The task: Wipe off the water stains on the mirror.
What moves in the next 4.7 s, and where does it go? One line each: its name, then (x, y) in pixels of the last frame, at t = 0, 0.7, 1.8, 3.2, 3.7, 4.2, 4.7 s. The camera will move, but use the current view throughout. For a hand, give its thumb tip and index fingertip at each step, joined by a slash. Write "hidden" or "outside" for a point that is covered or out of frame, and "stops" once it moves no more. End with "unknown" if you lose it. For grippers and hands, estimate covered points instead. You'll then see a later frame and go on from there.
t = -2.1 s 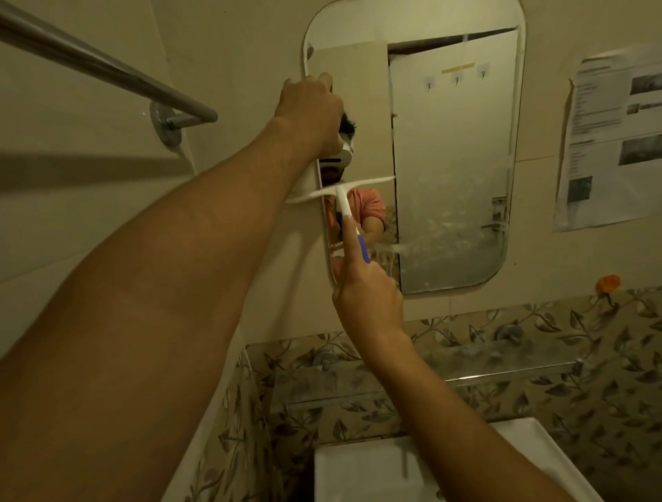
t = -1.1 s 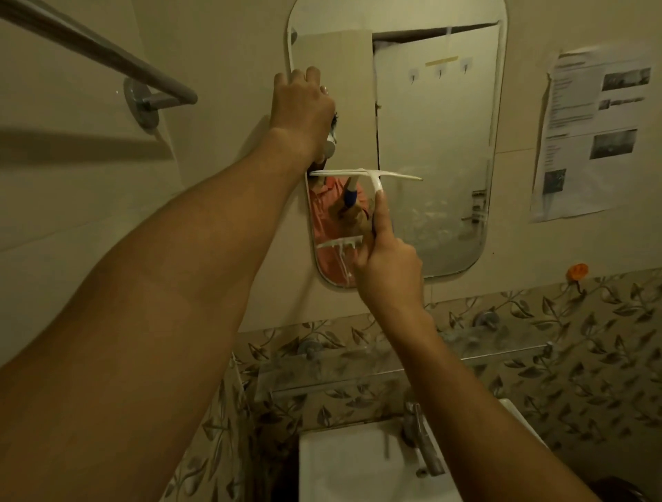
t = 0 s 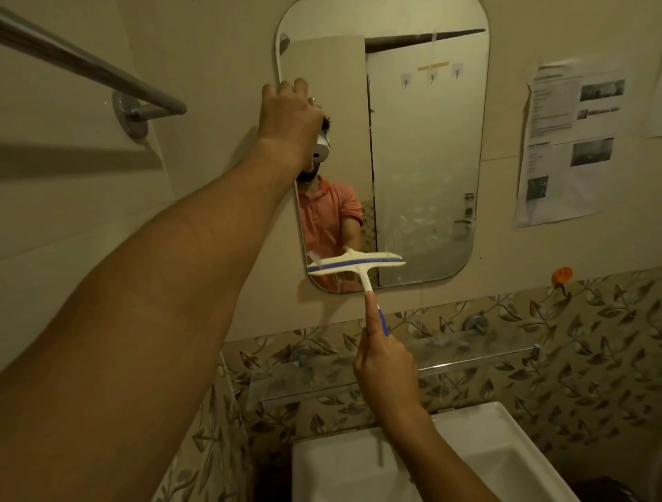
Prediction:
white and blue squeegee: (365, 281) (328, 242) (355, 274) (382, 277) (401, 132) (411, 218) (406, 264)
left hand: (309, 163)/(301, 117) (309, 158)/(299, 115) (311, 160)/(301, 121) (308, 151)/(299, 115) (307, 151)/(300, 117) (309, 158)/(297, 117) (314, 147)/(298, 112)
right hand: (365, 335)/(385, 289) (337, 309)/(345, 256) (354, 331)/(369, 287) (384, 325)/(399, 282) (402, 172)/(415, 124) (411, 259)/(424, 212) (406, 309)/(423, 263)

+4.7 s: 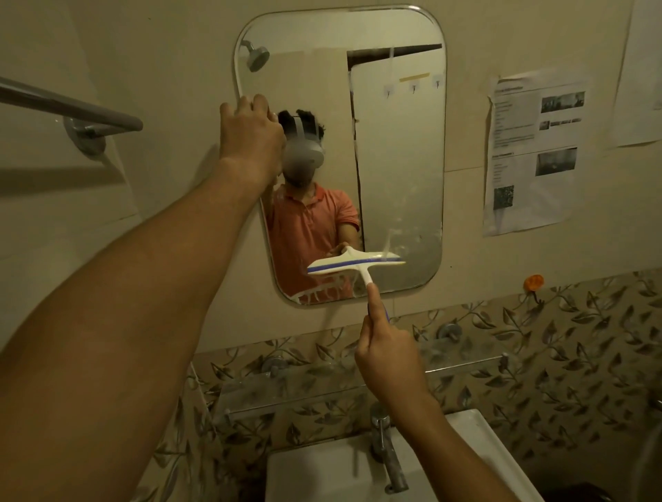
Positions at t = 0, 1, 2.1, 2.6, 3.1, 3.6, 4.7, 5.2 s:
white and blue squeegee: (366, 276) (343, 63) (341, 209) (345, 254) (311, 173) (299, 204) (380, 178) (395, 193)
left hand: (275, 161)/(258, 126) (273, 172)/(265, 128) (267, 189)/(270, 107) (266, 173)/(270, 113) (254, 151)/(263, 81) (271, 168)/(265, 88) (289, 191)/(265, 101) (293, 195)/(264, 106)
right hand: (367, 321)/(382, 275) (338, 100)/(349, 43) (332, 261)/(354, 203) (348, 299)/(360, 249) (305, 206)/(317, 160) (299, 258)/(308, 197) (381, 211)/(390, 168) (396, 228)/(406, 187)

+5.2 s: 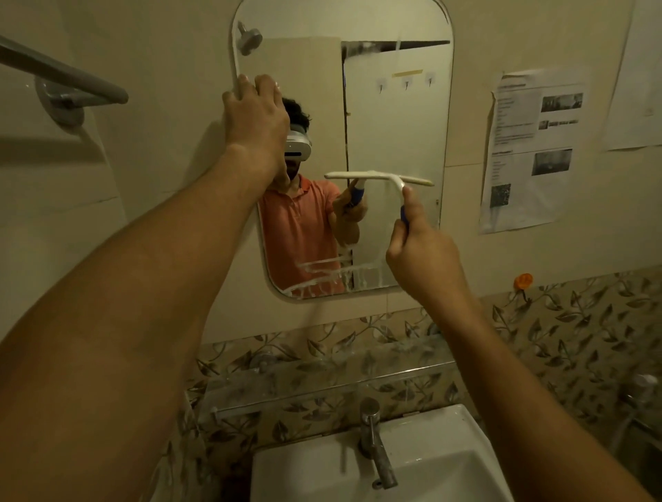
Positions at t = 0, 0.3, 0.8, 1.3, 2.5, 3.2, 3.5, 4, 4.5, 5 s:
white and blue squeegee: (400, 185) (403, 235) (401, 268) (367, 187) (301, 196) (311, 285) (320, 298) (421, 191) (428, 229) (442, 226)
left hand: (291, 183)/(263, 85) (292, 182)/(265, 83) (294, 181)/(269, 79) (291, 178)/(267, 83) (296, 149)/(265, 81) (293, 162)/(263, 86) (294, 181)/(263, 89) (297, 183)/(262, 93) (298, 182)/(265, 89) (299, 174)/(268, 88)
right hand: (400, 221)/(411, 179) (402, 273)/(415, 230) (402, 303)/(415, 261) (361, 230)/(378, 181) (303, 253)/(317, 189) (312, 340)/(332, 289) (318, 353)/(336, 301) (420, 224)/(435, 185) (425, 269)/(440, 227) (443, 264)/(451, 219)

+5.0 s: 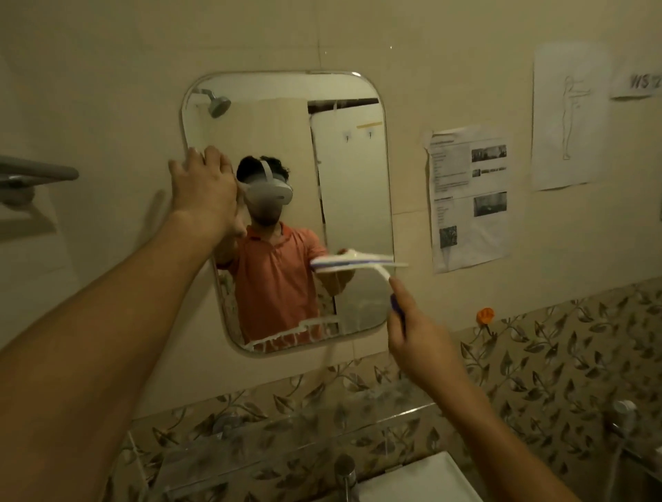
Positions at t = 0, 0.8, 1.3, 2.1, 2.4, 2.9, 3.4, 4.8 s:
white and blue squeegee: (385, 273) (375, 155) (395, 256) (401, 296) (402, 308) (375, 187) (354, 184) (337, 154)
right hand: (389, 310)/(392, 266) (377, 179)/(380, 139) (399, 286)/(400, 247) (406, 331)/(414, 290) (405, 346)/(414, 306) (376, 214)/(378, 173) (356, 216)/(362, 172) (334, 169)/(335, 141)

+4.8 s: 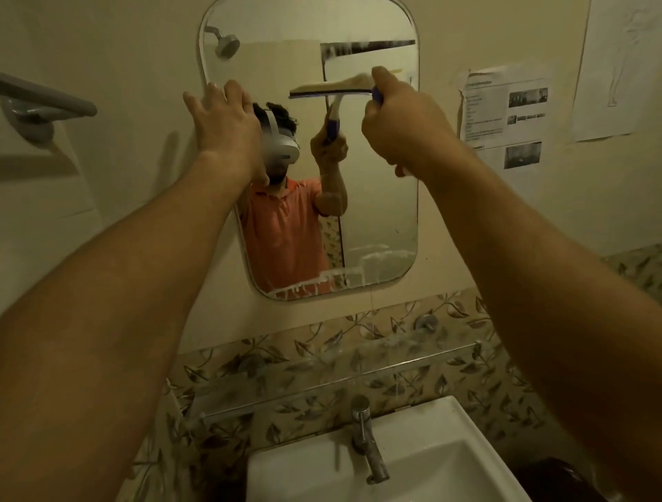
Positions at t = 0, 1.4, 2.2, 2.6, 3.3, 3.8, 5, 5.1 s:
white and blue squeegee: (372, 89) (374, 261) (411, 152) (411, 221) (414, 261) (436, 238) (402, 200) (401, 206)
right hand: (369, 106)/(370, 73) (376, 287)/(381, 248) (413, 175)/(422, 139) (412, 246)/(415, 216) (419, 287)/(423, 255) (435, 266)/(445, 234) (402, 235)/(415, 196) (397, 244)/(411, 205)

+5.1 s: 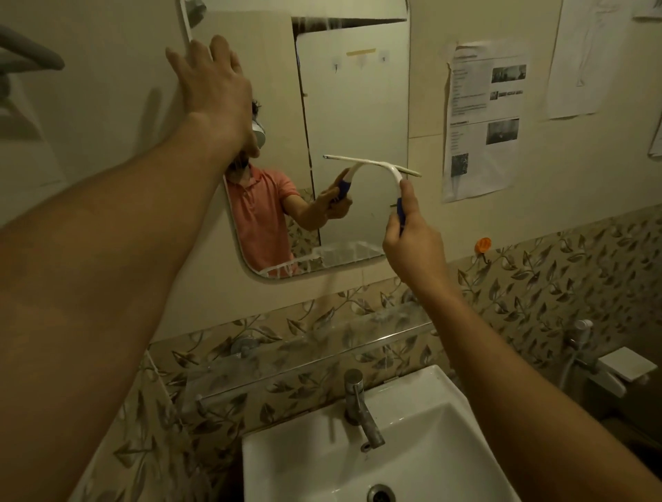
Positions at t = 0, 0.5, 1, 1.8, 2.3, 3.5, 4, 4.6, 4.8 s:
white and blue squeegee: (398, 176) (389, 249) (393, 264) (351, 226) (355, 271) (322, 270) (307, 266) (298, 288) (298, 291)
right hand: (395, 215)/(408, 175) (391, 295)/(402, 254) (394, 302)/(403, 264) (354, 273)/(366, 230) (360, 311)/(371, 271) (330, 320)/(338, 271) (312, 315)/(324, 267) (306, 340)/(315, 289) (309, 337)/(316, 288)

